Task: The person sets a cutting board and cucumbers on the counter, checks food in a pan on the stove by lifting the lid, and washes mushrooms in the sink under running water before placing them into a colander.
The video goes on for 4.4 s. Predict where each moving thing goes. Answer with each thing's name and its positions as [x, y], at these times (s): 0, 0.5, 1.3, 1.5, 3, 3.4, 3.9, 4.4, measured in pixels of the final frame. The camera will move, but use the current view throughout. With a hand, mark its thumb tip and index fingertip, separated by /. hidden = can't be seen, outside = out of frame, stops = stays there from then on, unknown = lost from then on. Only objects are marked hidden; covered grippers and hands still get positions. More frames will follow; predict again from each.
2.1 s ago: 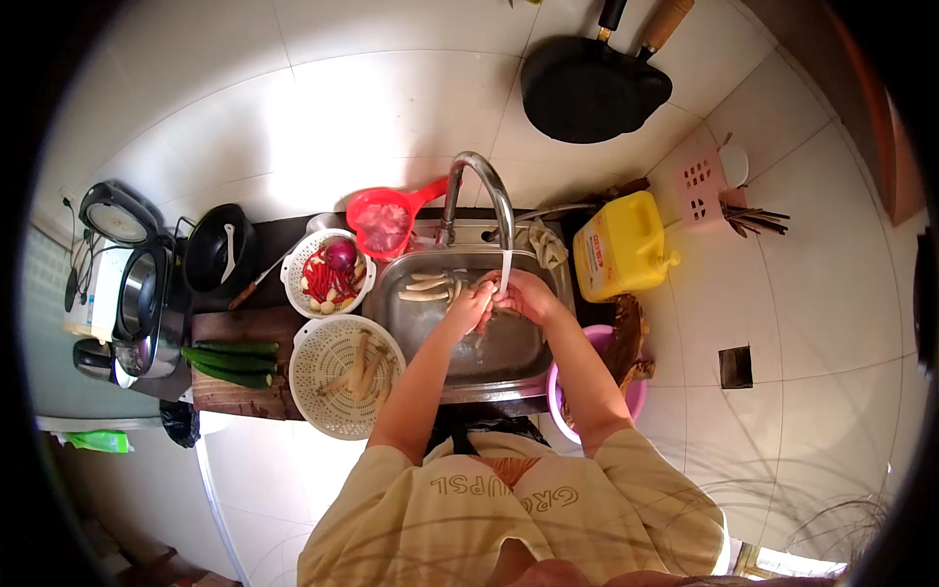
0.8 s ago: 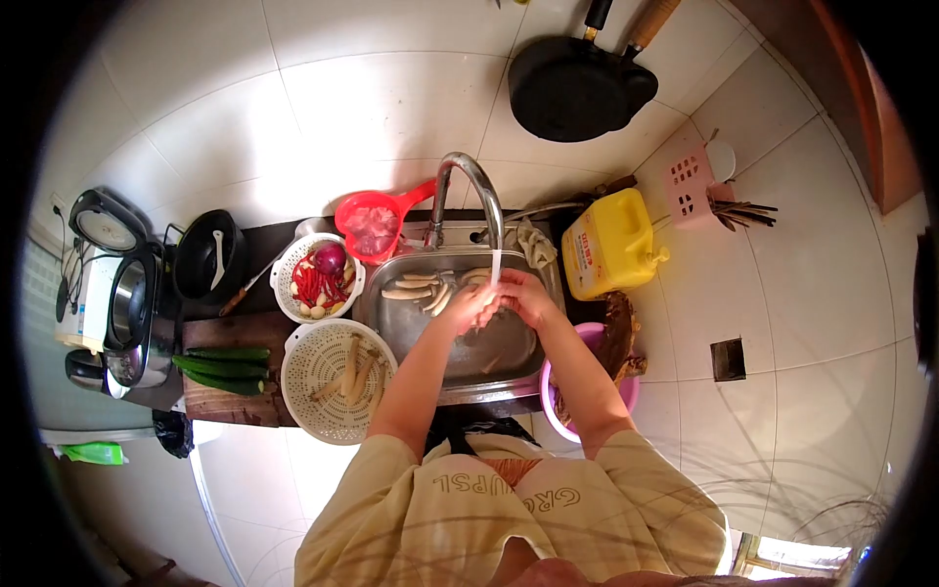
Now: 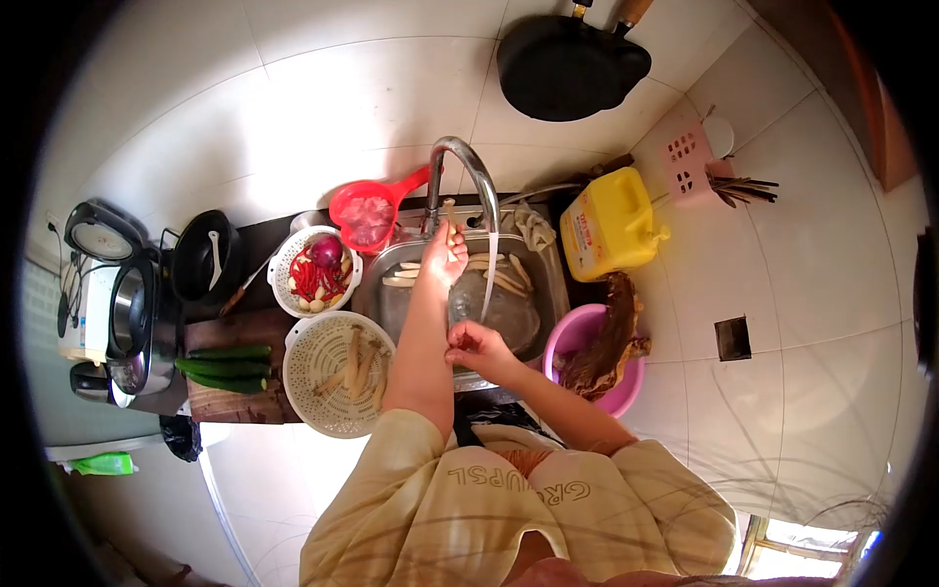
pale long-stemmed mushroom: [449, 220] [493, 264] [489, 284] [481, 289] [353, 365] [339, 371] hidden hidden
pale long-stemmed mushroom: hidden hidden hidden hidden [436, 301] [435, 320] [488, 291] [491, 283]
left hand: [443, 218]/[460, 228] [485, 248]/[495, 271] [482, 267]/[490, 288] [472, 264]/[480, 292] [355, 376]/[348, 370] [381, 343]/[375, 331] [487, 285]/[501, 299] [489, 286]/[493, 296]
right hand: [449, 349]/[450, 347] [510, 259]/[498, 259] [492, 262]/[477, 271] [486, 266]/[476, 271] [445, 300]/[453, 291] [439, 326]/[436, 313] [491, 292]/[491, 281] [498, 272]/[490, 275]

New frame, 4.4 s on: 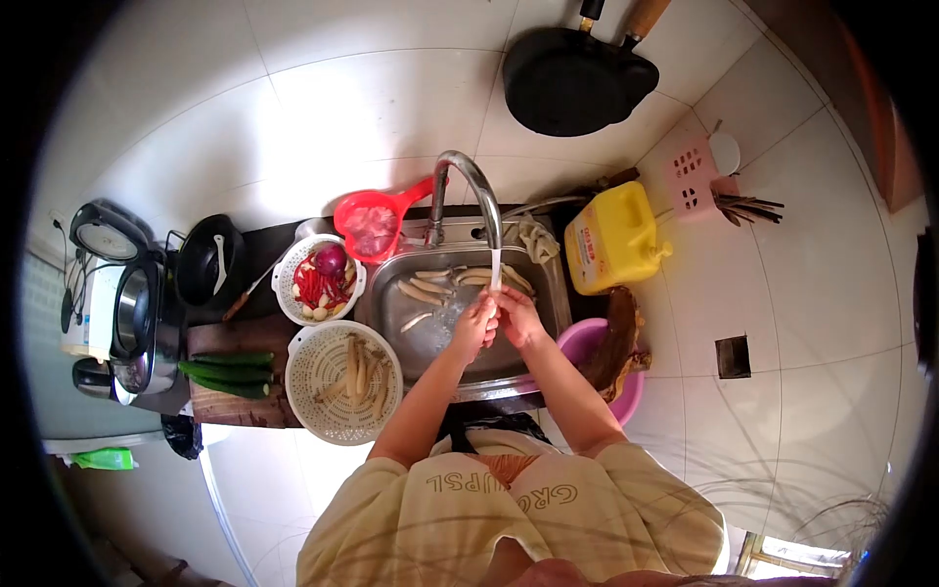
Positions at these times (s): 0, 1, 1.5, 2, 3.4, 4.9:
pale long-stemmed mushroom: [491, 301] [489, 298] [488, 303] [443, 330] [330, 405] [330, 405]
thick pale long-stemmed mushroom: hidden hidden hidden hidden [508, 322] [483, 317]
left hand: [490, 300]/[495, 310] [488, 294]/[494, 310] [491, 292]/[496, 311] [441, 350]/[440, 350] [488, 278]/[500, 286] [481, 302]/[491, 312]
right hand: [500, 286]/[492, 289] [495, 284]/[486, 284] [500, 281]/[488, 284] [464, 325]/[455, 326] [499, 293]/[491, 301] [493, 284]/[491, 280]

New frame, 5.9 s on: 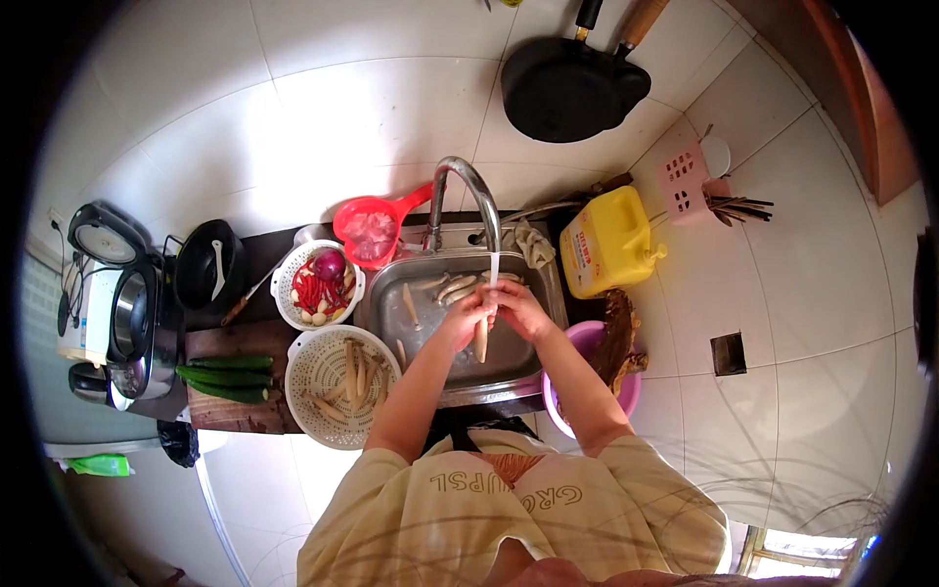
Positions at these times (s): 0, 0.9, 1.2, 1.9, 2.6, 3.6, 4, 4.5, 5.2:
thick pale long-stemmed mushroom: [483, 332] [482, 318] [491, 318] [477, 284] [324, 397] [329, 383] stops
pale long-stemmed mushroom: hidden hidden hidden hidden hidden [498, 323] [494, 310] stops
left hand: [493, 303]/[496, 302] [473, 287]/[482, 290] [485, 288]/[499, 296] [483, 295]/[496, 297] [346, 393]/[333, 388] [493, 291]/[505, 303] [489, 296]/[498, 315] [489, 289]/[499, 309] [487, 286]/[499, 311]
right hand: [496, 292]/[485, 289] [488, 310]/[479, 324] [498, 307]/[487, 324] [504, 296]/[492, 315] [397, 316]/[388, 298] [505, 288]/[494, 295] [499, 292]/[493, 300] [497, 282]/[489, 286] [497, 284]/[492, 288]

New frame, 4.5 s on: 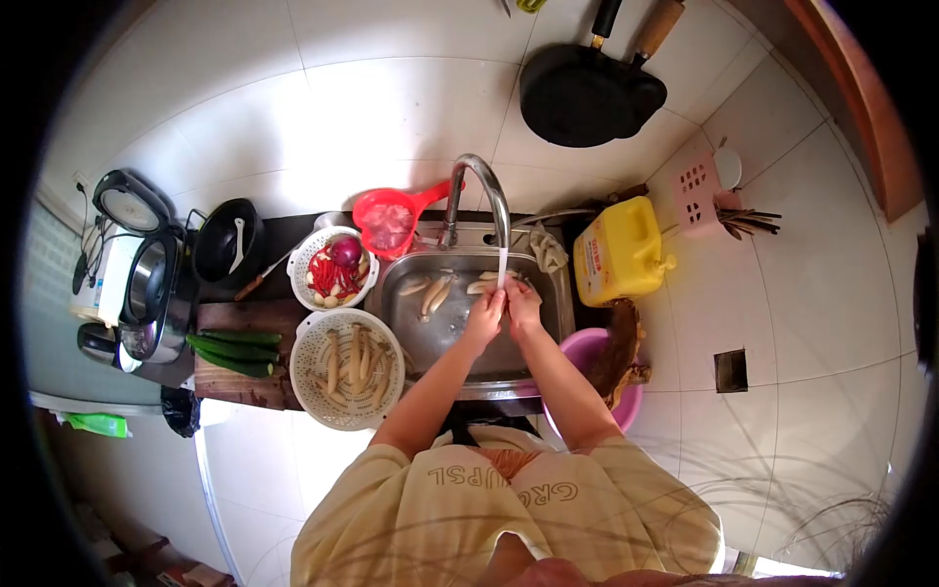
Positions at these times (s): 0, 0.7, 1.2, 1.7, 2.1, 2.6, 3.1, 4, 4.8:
pale long-stemmed mushroom: [503, 298] [503, 301] [496, 291] [498, 302] [503, 296] [495, 285] [459, 338] hidden hidden
small pale mushroom: hidden hidden hidden hidden hidden hidden hidden [440, 330] [498, 302]
left hand: [496, 286]/[504, 306] [495, 282]/[504, 307] [489, 282]/[502, 294] [494, 285]/[502, 299] [502, 289]/[505, 298] [490, 290]/[502, 289] [456, 340]/[457, 340] [421, 330]/[419, 323] [495, 282]/[499, 305]
right hand: [505, 280]/[497, 283] [505, 282]/[500, 285] [497, 283]/[492, 282] [503, 281]/[490, 288] [508, 276]/[499, 283] [503, 273]/[489, 275] [472, 325]/[462, 329] [449, 333]/[446, 328] [500, 285]/[498, 279]

